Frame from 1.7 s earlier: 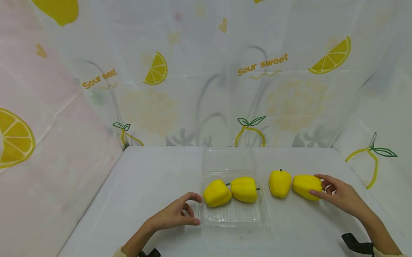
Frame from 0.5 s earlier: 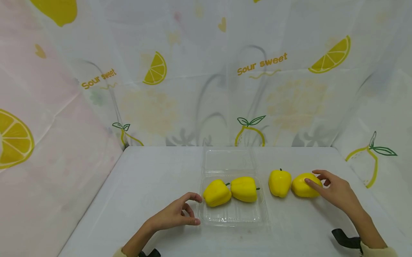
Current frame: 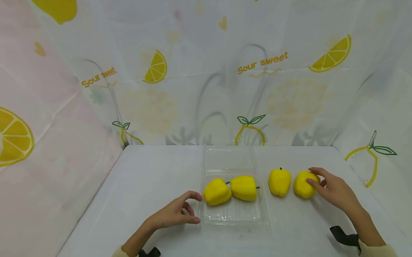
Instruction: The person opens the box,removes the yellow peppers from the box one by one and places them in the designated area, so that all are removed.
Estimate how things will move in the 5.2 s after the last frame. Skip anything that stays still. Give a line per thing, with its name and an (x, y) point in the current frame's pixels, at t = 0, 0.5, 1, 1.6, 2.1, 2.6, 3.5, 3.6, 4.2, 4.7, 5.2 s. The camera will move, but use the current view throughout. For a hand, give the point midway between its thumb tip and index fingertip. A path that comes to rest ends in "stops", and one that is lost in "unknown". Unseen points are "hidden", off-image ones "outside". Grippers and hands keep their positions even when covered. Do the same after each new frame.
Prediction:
right hand: (305, 177) (302, 176) (303, 174) (295, 173) (283, 175) (269, 179) (246, 183) (244, 184) (231, 190) (224, 191) (218, 191)

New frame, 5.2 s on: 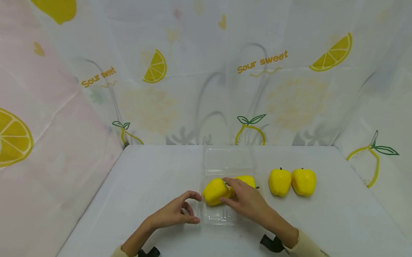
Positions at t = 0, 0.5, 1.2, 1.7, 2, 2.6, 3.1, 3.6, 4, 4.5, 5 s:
yellow bell pepper: (217, 192) (217, 191) (216, 192) (216, 192) (215, 193) (222, 190) (230, 189) (239, 187) (247, 186) (257, 188) (267, 189)
right hand: (218, 191) (215, 190) (212, 190) (212, 192) (211, 191) (219, 188) (227, 186) (237, 184) (245, 184) (255, 186) (264, 189)

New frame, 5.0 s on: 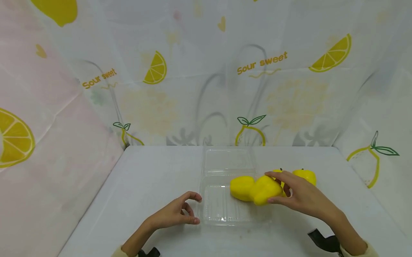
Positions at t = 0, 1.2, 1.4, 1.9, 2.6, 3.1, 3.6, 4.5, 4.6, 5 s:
yellow bell pepper: (267, 190) (285, 197) (287, 200) (287, 211) (285, 211) (282, 210) (280, 213) stops
right hand: (264, 190) (285, 197) (286, 201) (285, 208) (281, 210) (281, 207) (281, 201) (265, 190) (263, 191) (257, 188)

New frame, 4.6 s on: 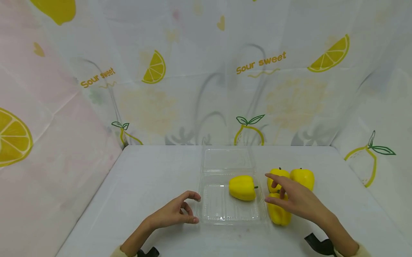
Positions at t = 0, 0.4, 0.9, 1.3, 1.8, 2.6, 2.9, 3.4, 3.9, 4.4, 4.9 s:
yellow bell pepper: (242, 188) (242, 188) (242, 188) (242, 188) (242, 188) (242, 188) (241, 188) (242, 189) (246, 187) (252, 188) (266, 190)
right hand: (262, 190) (256, 187) (250, 185) (247, 184) (244, 184) (241, 185) (241, 185) (241, 186) (246, 185) (252, 187) (267, 190)

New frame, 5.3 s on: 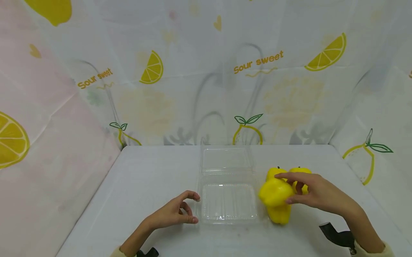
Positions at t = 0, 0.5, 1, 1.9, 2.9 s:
yellow bell pepper: (276, 193) (291, 197) (304, 201) (307, 213) (302, 210)
right hand: (279, 192) (294, 195) (307, 199) (304, 211) (303, 206)

